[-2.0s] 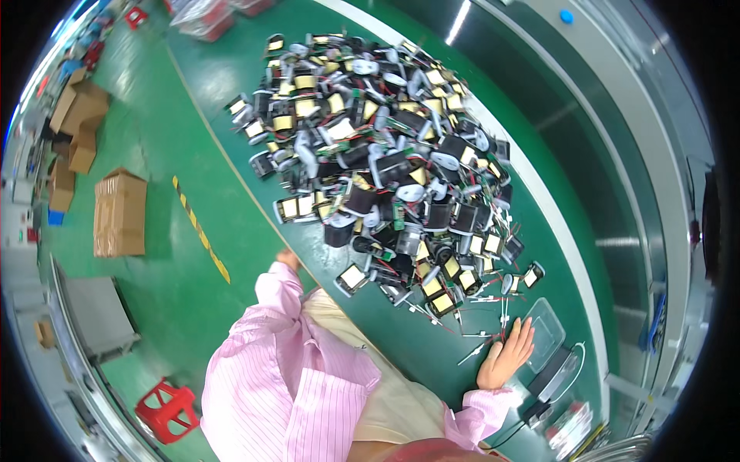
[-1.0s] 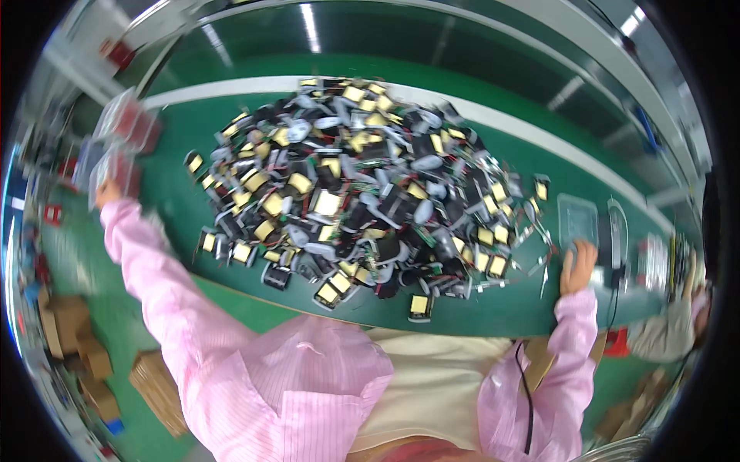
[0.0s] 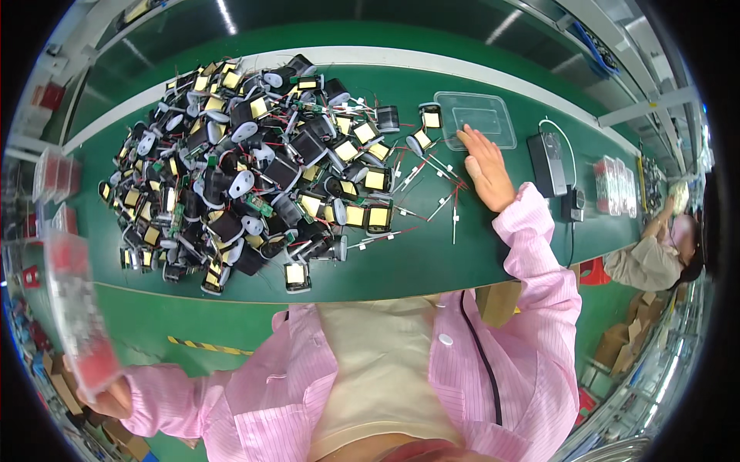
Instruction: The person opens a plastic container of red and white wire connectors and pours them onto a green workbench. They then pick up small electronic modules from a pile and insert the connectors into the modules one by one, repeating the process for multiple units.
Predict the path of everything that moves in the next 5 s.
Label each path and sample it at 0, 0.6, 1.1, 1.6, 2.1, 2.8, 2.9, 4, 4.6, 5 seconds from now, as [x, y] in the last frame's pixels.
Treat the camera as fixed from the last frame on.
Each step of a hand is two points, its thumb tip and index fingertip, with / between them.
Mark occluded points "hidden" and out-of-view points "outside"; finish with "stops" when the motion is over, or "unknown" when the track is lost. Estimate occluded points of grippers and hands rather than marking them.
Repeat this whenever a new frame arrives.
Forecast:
clear plastic container: [81, 314] [334, 316] [422, 268] [425, 261] [424, 264] [420, 264] [434, 268] [453, 301] [448, 313] [445, 302]
clear plastic container lid: [74, 314] [338, 318] [426, 274] [429, 265] [429, 267] [427, 265] [442, 270] [471, 309] [462, 316] [459, 305]
spare clear plastic lid: [474, 120] [414, 104] [419, 95] [423, 96] [541, 5] outside stops
bunch of red and white wire connectors: [81, 314] [332, 311] [422, 267] [425, 260] [423, 263] [419, 263] [432, 268] [448, 300] [447, 309] [444, 299]
left hand: [85, 379]/[75, 362] [272, 365]/[255, 341] [372, 273]/[372, 263] [373, 269]/[373, 258] [371, 275]/[371, 264] [362, 276]/[362, 264] [375, 281]/[377, 269] [418, 292]/[432, 248] [387, 271]/[408, 256] [396, 265]/[412, 251]
right hand: [467, 161]/[461, 133] [453, 116]/[467, 81] [451, 117]/[446, 65] [460, 112]/[449, 69] [591, 37]/[585, 41] [531, 77]/[511, 62] [466, 214]/[459, 186] [452, 276]/[465, 271] [449, 249]/[486, 267] [455, 239]/[490, 261]

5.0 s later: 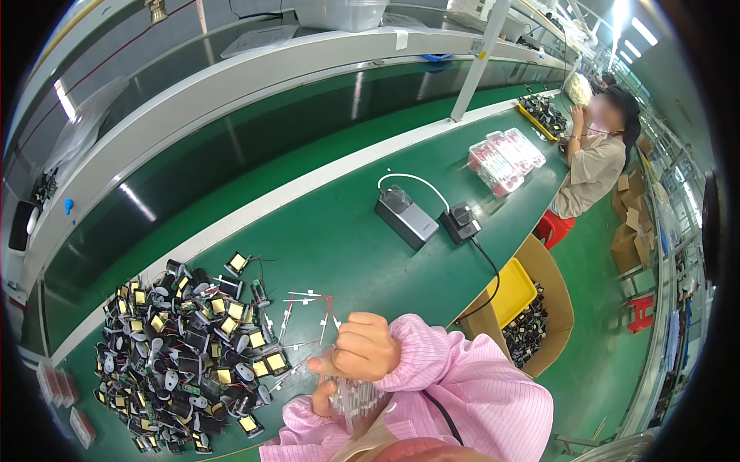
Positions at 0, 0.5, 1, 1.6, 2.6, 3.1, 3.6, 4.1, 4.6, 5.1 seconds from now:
clear plastic container: [356, 400] [355, 397] [356, 401] [351, 386] [357, 387] [355, 386] [361, 385] [361, 382] [362, 385] [365, 387]
clear plastic container lid: [360, 400] [358, 397] [359, 401] [355, 386] [363, 390] [358, 386] [365, 387] [364, 382] [365, 386] [370, 389]
left hand: [327, 382]/[333, 365] [318, 378]/[336, 348] [321, 377]/[328, 361] [327, 381]/[352, 353] [332, 377]/[360, 346] [330, 382]/[357, 353] [328, 379]/[361, 357] [326, 374]/[362, 358] [325, 376]/[359, 360] [334, 375]/[368, 359]
right hand: [310, 361]/[351, 361] [311, 347]/[345, 349] [322, 360]/[358, 362] [342, 337]/[358, 336] [367, 328]/[391, 335] [374, 347]/[399, 335] [390, 355]/[417, 343] [386, 349]/[411, 337] [388, 354]/[412, 337] [398, 358]/[421, 342]

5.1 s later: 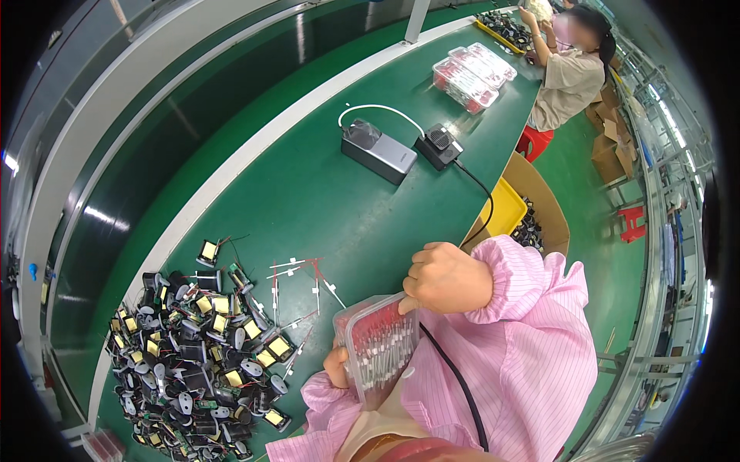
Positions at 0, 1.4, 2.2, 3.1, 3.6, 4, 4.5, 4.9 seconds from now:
clear plastic container: [377, 349] [361, 350] [374, 299] [361, 305] [366, 302] [373, 299] [371, 305] [385, 319]
clear plastic container lid: [383, 350] [372, 346] [384, 293] [361, 301] [367, 292] [376, 289] [375, 298] [394, 315]
bunch of red and white wire connectors: [379, 350] [362, 352] [377, 303] [360, 300] [363, 296] [371, 293] [372, 302] [386, 321]
left hand: [342, 343]/[372, 315] [335, 349]/[354, 309] [338, 285]/[367, 277] [321, 305]/[359, 278] [410, 330]/[308, 291] [412, 332]/[322, 296] [394, 348]/[330, 298] [397, 363]/[370, 305]
right hand: [404, 311]/[425, 288] [365, 341]/[343, 323] [386, 398]/[386, 389] [407, 349]/[396, 327] [394, 338]/[387, 308] [394, 335]/[394, 310] [399, 372]/[386, 360] [405, 402]/[394, 393]

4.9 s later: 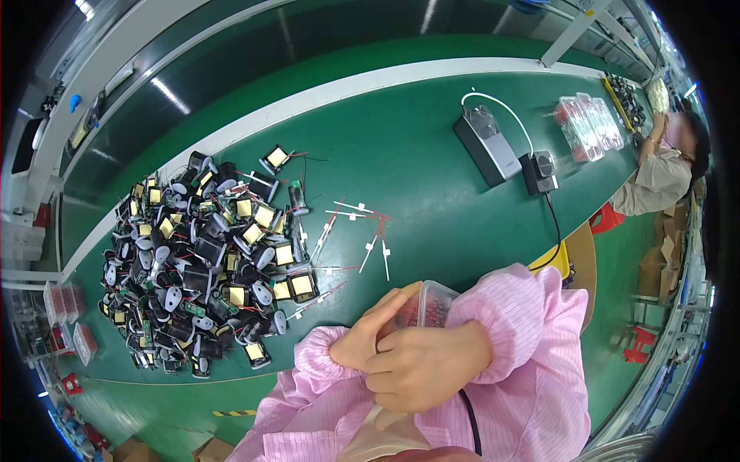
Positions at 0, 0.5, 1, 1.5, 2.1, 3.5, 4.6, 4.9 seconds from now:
clear plastic container: [425, 310] [418, 299] [424, 341] [429, 342] [426, 349] [416, 284] [410, 296] [411, 296]
clear plastic container lid: [436, 310] [435, 297] [439, 341] [446, 343] [443, 351] [425, 280] [417, 294] [416, 293]
bunch of red and white wire connectors: [425, 312] [418, 302] [426, 324] [433, 344] [429, 347] [417, 272] [412, 287] [412, 286]
left hand: [409, 357]/[414, 288] [410, 357]/[414, 274] [408, 372]/[419, 294] [407, 373]/[417, 301] [405, 380]/[424, 299] [417, 334]/[375, 249] [417, 338]/[365, 263] [417, 338]/[353, 263]
right hand: [403, 401]/[398, 387] [397, 389]/[406, 372] [390, 351]/[406, 337] [379, 288]/[415, 288] [406, 284]/[443, 299] [392, 333]/[407, 300] [394, 367]/[413, 324] [401, 365]/[412, 325]

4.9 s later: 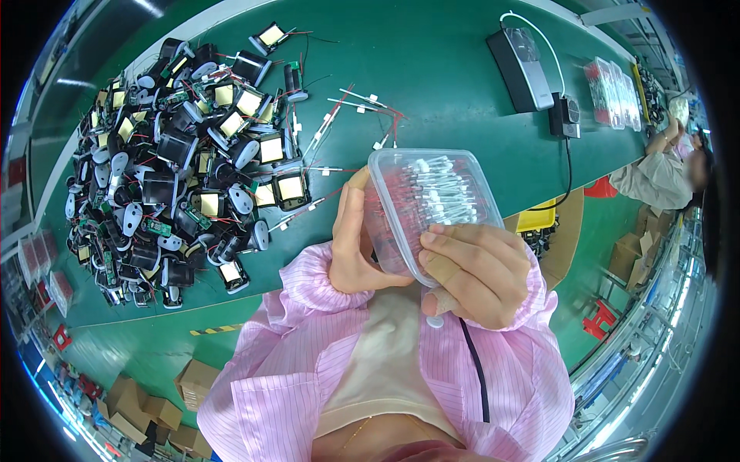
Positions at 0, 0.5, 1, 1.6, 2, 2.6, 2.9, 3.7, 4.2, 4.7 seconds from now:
clear plastic container: [430, 214] [428, 211] [435, 218] [421, 198] [418, 193] [425, 190] [418, 191] [431, 192] [435, 180] [426, 160]
clear plastic container lid: [437, 211] [435, 210] [483, 170] [544, 111] [573, 83] hidden hidden hidden hidden hidden
bunch of red and white wire connectors: [432, 202] [429, 203] [433, 211] [418, 193] [413, 189] [420, 184] [413, 186] [429, 182] [403, 112] [402, 90]
left hand: [421, 264]/[361, 164] [424, 261]/[364, 163] [427, 271]/[372, 166] [419, 250]/[357, 168] [405, 238]/[351, 161] [409, 232]/[369, 166] [403, 235]/[348, 163] [423, 257]/[338, 168] [408, 213]/[335, 147] [365, 193]/[349, 155]
right hand: [414, 300]/[436, 252] [419, 274]/[444, 252] [493, 218]/[528, 183] [633, 110]/[594, 111] [659, 93]/[638, 73] unknown

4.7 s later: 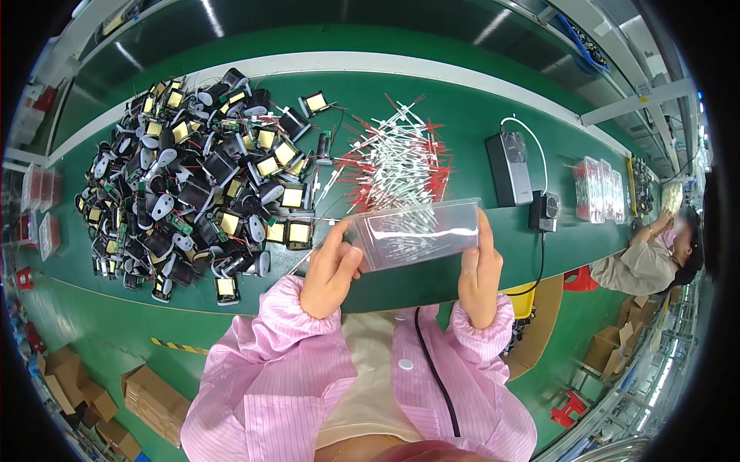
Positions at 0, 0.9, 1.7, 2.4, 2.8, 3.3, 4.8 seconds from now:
clear plastic container: [413, 234] [436, 230] [390, 243] [385, 272] [362, 233] [347, 223] hidden
clear plastic container lid: hidden hidden hidden outside outside [343, 210] hidden
left hand: [358, 252]/[352, 218] [385, 315]/[402, 294] [274, 271]/[324, 196] [329, 274]/[344, 205] [302, 257]/[301, 195] [307, 249]/[304, 206] [364, 283]/[379, 248]
right hand: [470, 240]/[474, 209] [496, 228]/[490, 214] [406, 311]/[399, 314] unknown

